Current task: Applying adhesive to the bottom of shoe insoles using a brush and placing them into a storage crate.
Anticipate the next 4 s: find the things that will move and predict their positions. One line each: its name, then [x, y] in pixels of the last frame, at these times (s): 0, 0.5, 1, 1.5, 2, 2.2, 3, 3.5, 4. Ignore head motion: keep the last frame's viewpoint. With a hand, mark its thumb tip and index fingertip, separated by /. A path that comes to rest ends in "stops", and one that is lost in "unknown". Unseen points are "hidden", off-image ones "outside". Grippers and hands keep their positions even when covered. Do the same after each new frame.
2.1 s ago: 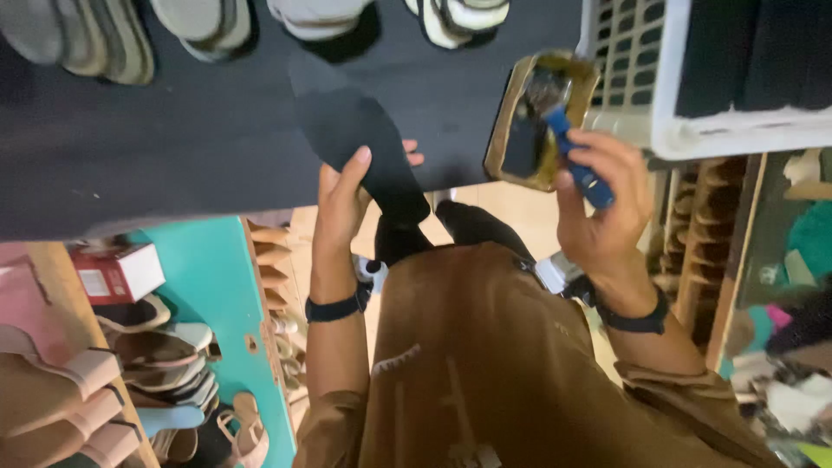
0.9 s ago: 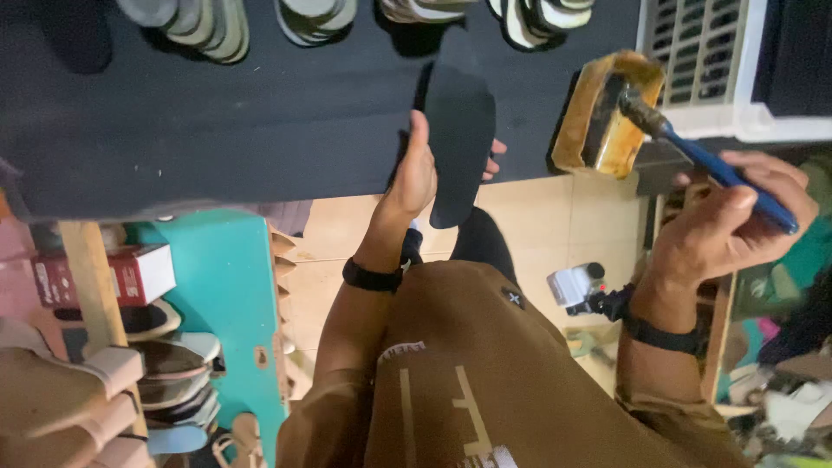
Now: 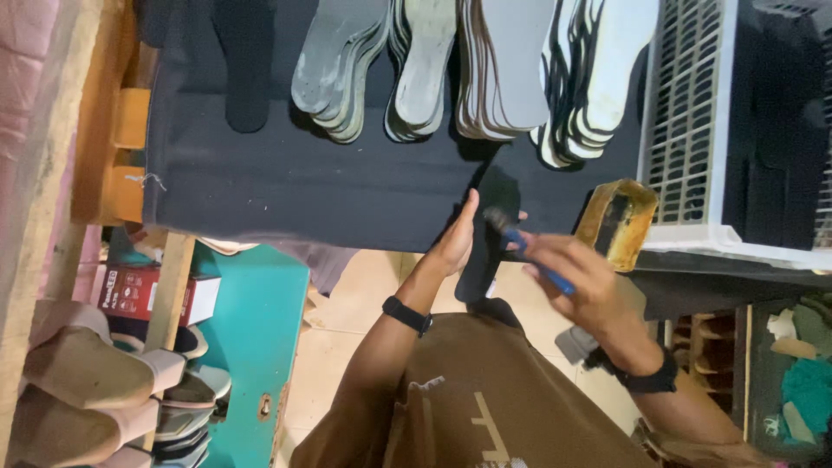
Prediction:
blue-handled glue brush: [528, 251] [547, 215] [510, 268] [540, 212] [514, 255] [516, 272] [550, 249] [563, 213] [554, 263]
left hand: [471, 189]/[516, 199] [480, 198]/[520, 206] [449, 191]/[511, 196] [476, 194]/[519, 200] [467, 193]/[518, 200] [465, 192]/[518, 197] [465, 185]/[518, 204] [472, 184]/[521, 206] [465, 185]/[512, 193]
right hand: [526, 267]/[532, 252] [543, 226]/[548, 213] [510, 282]/[507, 268] [541, 217]/[545, 209] [511, 267]/[512, 256] [514, 285]/[515, 273] [542, 265]/[546, 254] [558, 236]/[561, 221] [547, 280]/[551, 265]

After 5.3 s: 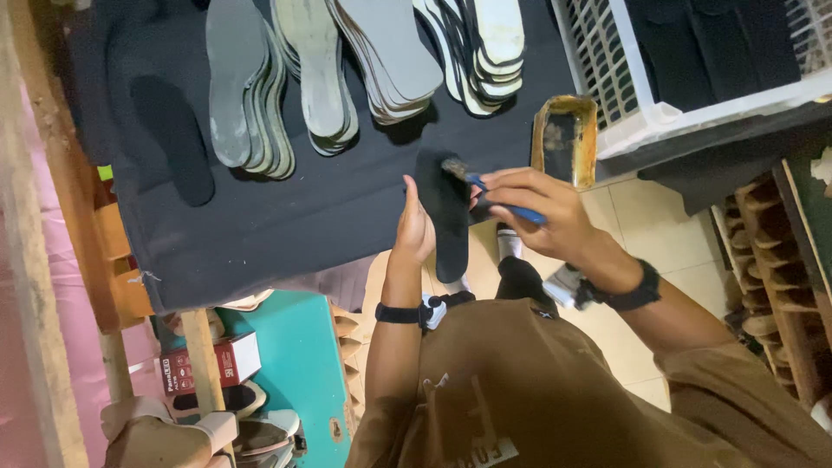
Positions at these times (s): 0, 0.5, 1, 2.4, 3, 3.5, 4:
blue-handled glue brush: [491, 192] [496, 267] [496, 237] [477, 227] [481, 287] [521, 244] [514, 234]
left hand: [404, 176]/[456, 171] [399, 178]/[455, 168] [389, 181]/[442, 164] [392, 181]/[443, 163] [393, 182]/[439, 160] [405, 187]/[437, 159] [409, 189]/[443, 170]
right hand: [490, 212]/[489, 199] [500, 283]/[489, 270] [499, 252]/[496, 241] [479, 243]/[475, 231] [495, 306]/[479, 295] [526, 248]/[521, 243] [523, 237]/[518, 228]

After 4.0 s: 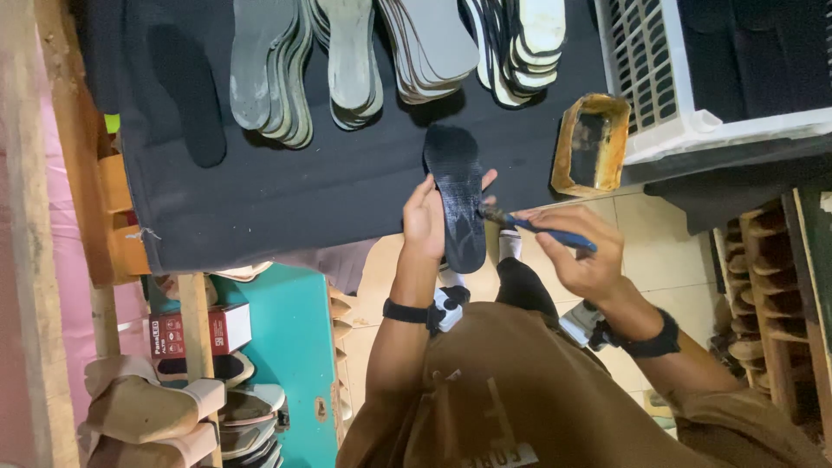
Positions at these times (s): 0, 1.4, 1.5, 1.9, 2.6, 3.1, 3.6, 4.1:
black insole: [458, 195] [462, 213] [463, 211] [451, 215] [393, 134] [392, 108] [369, 108] [378, 120]
blue-handled glue brush: [536, 227] [499, 203] [499, 190] [489, 278] [483, 280] [483, 266] [492, 238] [505, 264]
left hand: [429, 171]/[465, 156] [429, 188]/[482, 185] [437, 194]/[490, 201] [422, 206]/[471, 199] [366, 157]/[417, 117] [360, 144]/[422, 97] [331, 136]/[401, 83] [335, 138]/[412, 88]
right hand: [544, 232]/[541, 222] [498, 208]/[496, 202] [498, 197]/[496, 185] [498, 299]/[494, 284] [485, 296]/[483, 286] [487, 287]/[484, 275] [494, 270]/[493, 258] [505, 293]/[508, 278]

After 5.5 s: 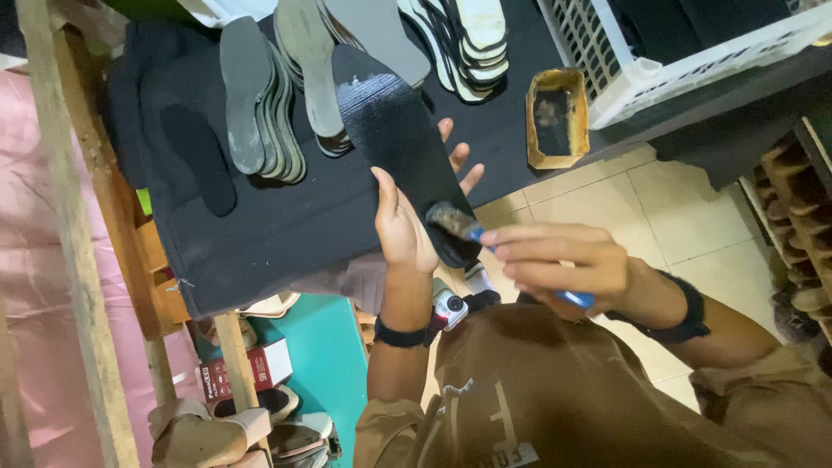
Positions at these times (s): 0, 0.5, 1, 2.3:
black insole: [404, 153] [439, 150] [452, 151] [471, 163]
blue-handled glue brush: [510, 255] [523, 256] [555, 262] [538, 121]
left hand: [371, 166]/[422, 123] [407, 159]/[461, 122] [415, 156]/[465, 117] [439, 164]/[484, 137]
right hand: [515, 271]/[513, 266] [534, 273]/[531, 262] [573, 276]/[573, 267] [533, 175]/[544, 121]

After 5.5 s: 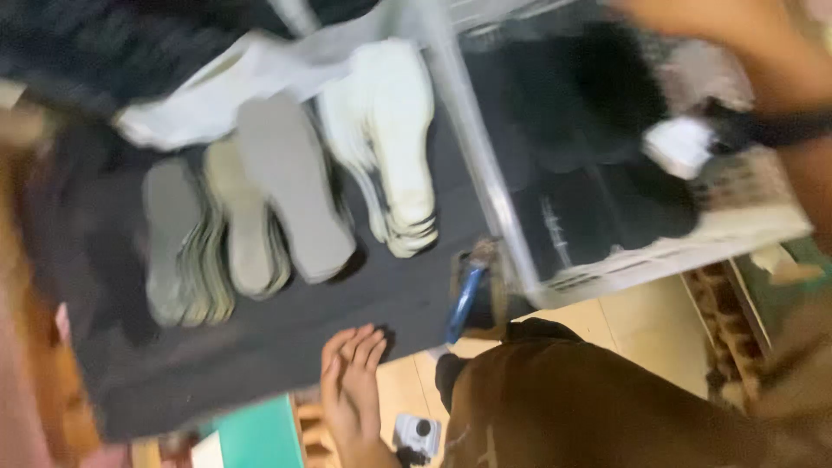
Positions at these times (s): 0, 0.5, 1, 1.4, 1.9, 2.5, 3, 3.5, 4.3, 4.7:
black insole: [138, 295] [138, 295] [138, 295] [138, 295] [138, 295] [128, 272] [116, 282] [117, 322] outside [413, 398]
left hand: [333, 359]/[348, 333] [304, 402]/[320, 376] outside/[253, 463] outside outside outside outside outside outside/[268, 453] [411, 410]/[432, 391]

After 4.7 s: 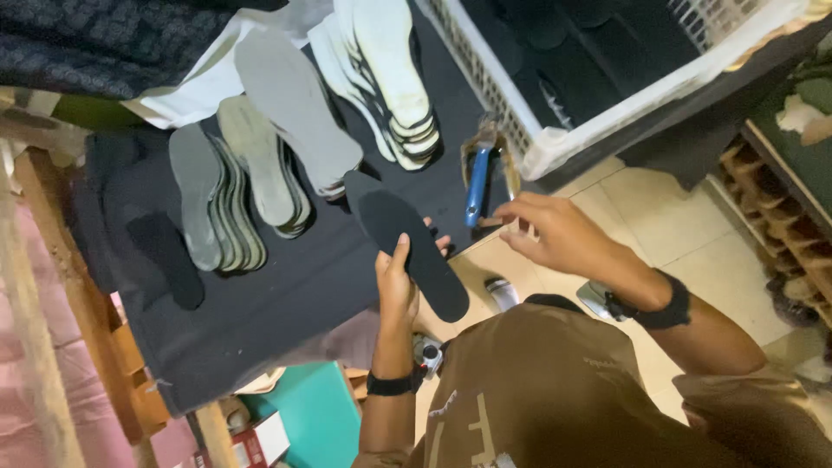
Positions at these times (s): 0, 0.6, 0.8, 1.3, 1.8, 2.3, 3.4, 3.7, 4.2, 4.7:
blue-handled glue brush: [480, 174] [502, 171] [507, 174] [508, 178] [517, 167] [561, 184] [543, 186] [545, 185] [547, 183] [497, 208]
black insole: [406, 244] [431, 245] [435, 242] [432, 239] [431, 236] [429, 234] [425, 235] [427, 237] [426, 240] [435, 237]
left hand: [402, 234]/[419, 225] [428, 230]/[442, 227] [431, 225]/[443, 221] [428, 226]/[441, 221] [430, 229]/[442, 222] [428, 226]/[442, 220] [424, 228]/[438, 222] [424, 232]/[438, 225] [422, 234]/[439, 226] [396, 228]/[449, 219]
right hand: [501, 238]/[496, 218] [502, 213]/[479, 186] [497, 219]/[480, 187] [499, 211]/[486, 185] [514, 182]/[494, 166] [556, 183]/[557, 166] [528, 191]/[530, 180] [524, 193]/[526, 182] [518, 191]/[520, 185] [475, 221]/[473, 212]

